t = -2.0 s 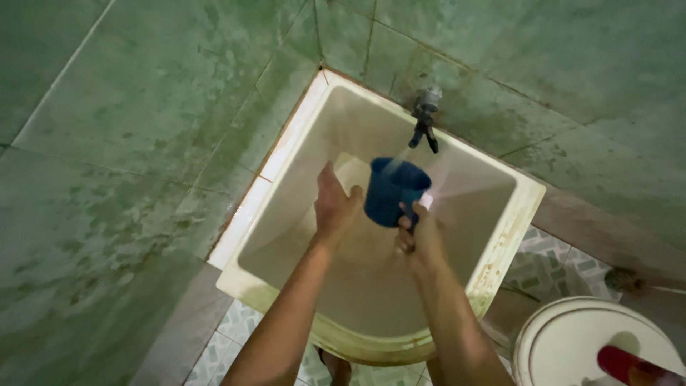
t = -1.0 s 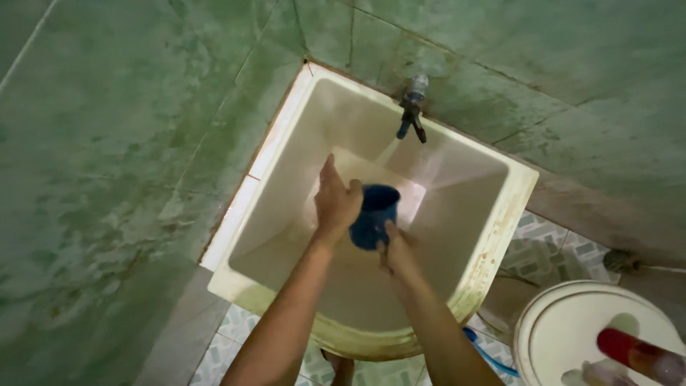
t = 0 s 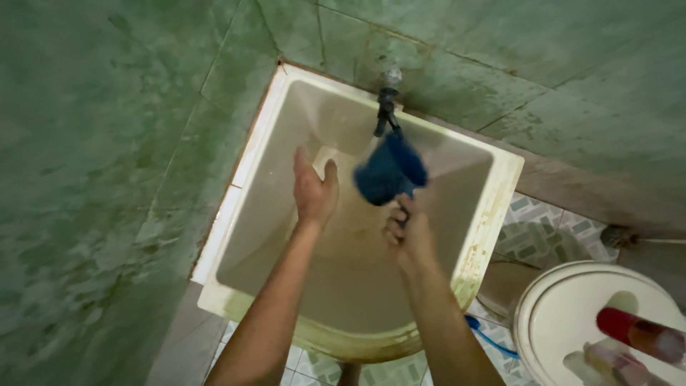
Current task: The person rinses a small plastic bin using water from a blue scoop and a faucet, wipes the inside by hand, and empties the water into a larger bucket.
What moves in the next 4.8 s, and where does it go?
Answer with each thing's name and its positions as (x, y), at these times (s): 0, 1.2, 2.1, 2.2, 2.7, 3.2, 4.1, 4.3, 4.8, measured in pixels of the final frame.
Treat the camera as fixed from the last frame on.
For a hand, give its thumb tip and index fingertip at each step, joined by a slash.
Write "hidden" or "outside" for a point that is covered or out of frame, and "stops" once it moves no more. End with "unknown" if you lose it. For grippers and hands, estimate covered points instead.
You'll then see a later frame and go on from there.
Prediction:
blue plastic water scoop: (389, 172) (399, 205) (369, 212) (353, 212) (378, 163) (362, 158) (370, 204) (360, 168) (365, 153)
left hand: (332, 161)/(298, 146) (340, 162)/(309, 147) (331, 157)/(308, 139) (328, 156)/(304, 139) (352, 154)/(328, 143) (349, 171)/(330, 144) (343, 179)/(321, 156) (342, 166)/(318, 146) (342, 169)/(336, 144)
right hand: (403, 198)/(402, 200) (414, 224)/(401, 228) (395, 224)/(377, 231) (375, 223)/(359, 233) (379, 195)/(379, 215) (367, 218)/(385, 199) (384, 241)/(383, 242) (369, 216)/(378, 199) (367, 213)/(380, 195)

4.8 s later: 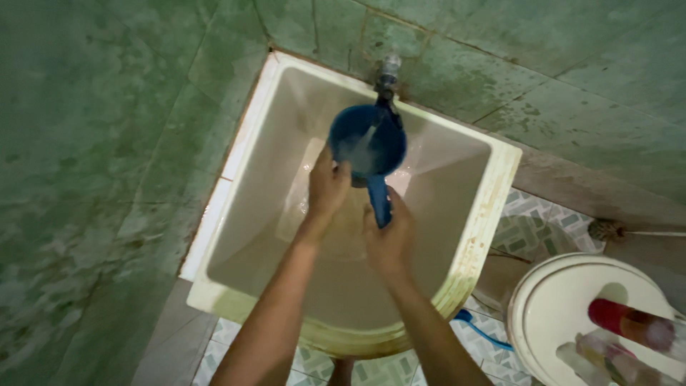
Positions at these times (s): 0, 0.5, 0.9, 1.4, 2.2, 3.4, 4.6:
blue plastic water scoop: (368, 146) (364, 154) (408, 196) (373, 168) (378, 140) (372, 143) (378, 168)
left hand: (343, 162)/(337, 136) (347, 171)/(330, 149) (337, 160)/(324, 149) (339, 157)/(326, 145) (351, 148)/(331, 135) (343, 161)/(338, 141) (337, 174)/(323, 162)
right hand: (370, 210)/(384, 191) (372, 210)/(383, 197) (419, 235)/(416, 244) (377, 211)/(382, 202) (416, 166)/(414, 179) (407, 168)/(407, 181) (411, 207)/(419, 203)

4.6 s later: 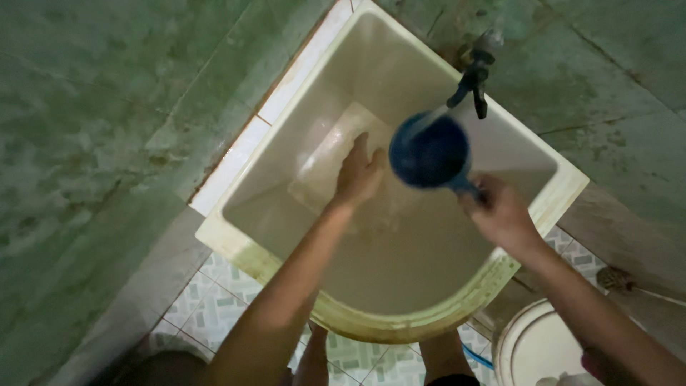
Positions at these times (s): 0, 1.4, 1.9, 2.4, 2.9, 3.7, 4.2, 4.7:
blue plastic water scoop: (430, 152) (418, 126) (407, 154) (388, 192) (405, 128) (312, 209) (404, 153) (443, 91)
left hand: (381, 151)/(364, 132) (378, 131)/(357, 104) (344, 158)/(327, 126) (302, 212)/(294, 204) (367, 168)/(355, 113) (259, 202)/(265, 182) (328, 220)/(326, 197) (416, 112)/(381, 67)
right hand: (461, 205)/(470, 201) (445, 175)/(432, 190) (436, 208)/(430, 213) (415, 235)/(425, 236) (429, 180)/(417, 191) (332, 266)/(337, 257) (426, 194)/(425, 202) (456, 153)/(442, 167)

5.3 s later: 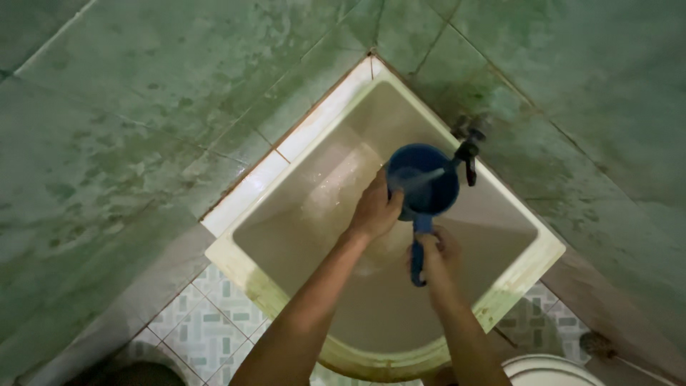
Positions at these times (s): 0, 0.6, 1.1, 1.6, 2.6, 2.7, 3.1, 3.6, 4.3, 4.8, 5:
blue plastic water scoop: (422, 182) (413, 154) (396, 160) (401, 151) (408, 172) (381, 171) (347, 255) outside outside outside outside
left hand: (398, 189)/(392, 160) (405, 199)/(406, 204) (402, 184)/(424, 187) (392, 171)/(409, 171) (364, 179)/(353, 168) (350, 171)/(340, 160) (315, 281)/(304, 270) outside outside outside outside
right hand: (420, 234)/(415, 234) (422, 208)/(426, 200) (400, 193)/(408, 196) (396, 184)/(400, 182) (404, 207)/(401, 208) (375, 221)/(376, 212) (372, 365)/(373, 333) outside outside outside outside

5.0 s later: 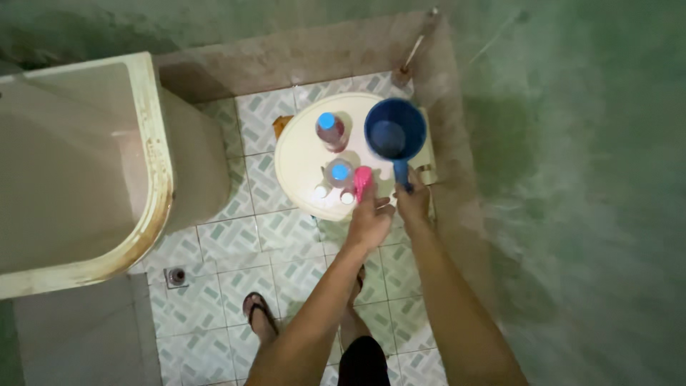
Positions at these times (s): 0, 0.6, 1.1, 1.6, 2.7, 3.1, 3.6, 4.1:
blue plastic water scoop: (394, 131) (320, 132) stops
cream plastic bin: (73, 172) (73, 172) (73, 172) (73, 172) (73, 172) (73, 172) (103, 161) (116, 162)
left hand: (388, 208)/(374, 184) (372, 230)/(371, 219) (376, 237)/(372, 234) (363, 204)/(361, 200) (395, 201)/(394, 196) (238, 222)/(260, 201) (59, 227)/(48, 221) (69, 219)/(62, 217)
right hand: (397, 186)/(403, 166) (426, 220)/(422, 223) (400, 234)/(402, 235) (389, 242)/(390, 238) (424, 211)/(405, 206) (316, 208)/(289, 203) (144, 177)/(163, 148) (177, 166)/(198, 152)

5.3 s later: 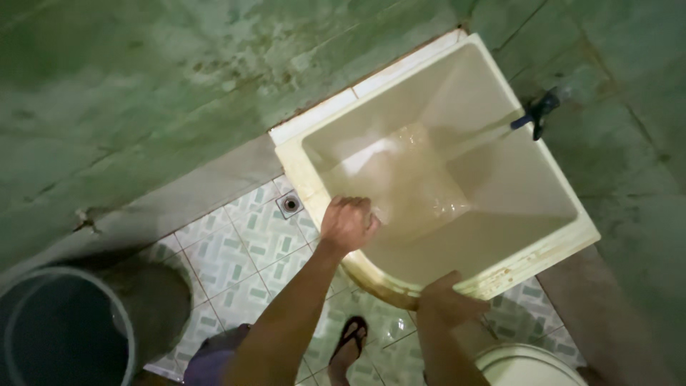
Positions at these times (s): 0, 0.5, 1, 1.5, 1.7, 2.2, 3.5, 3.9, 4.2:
cream plastic bin: (431, 177) (426, 175) (424, 168) (426, 173) (428, 168) (432, 170) (365, 284) (321, 383) outside
left hand: (373, 216)/(365, 214) (368, 213)/(360, 212) (369, 207)/(361, 207) (365, 205)/(360, 204) (367, 206)/(361, 207) (371, 207)/(367, 205) (240, 253)/(221, 239) (185, 358)/(169, 358) (168, 385)/outside
right hand: (457, 275)/(487, 297) (456, 272)/(494, 295) (459, 255)/(480, 275) (460, 260)/(476, 278) (462, 261)/(477, 277) (457, 262)/(479, 281) (390, 377)/outside outside outside

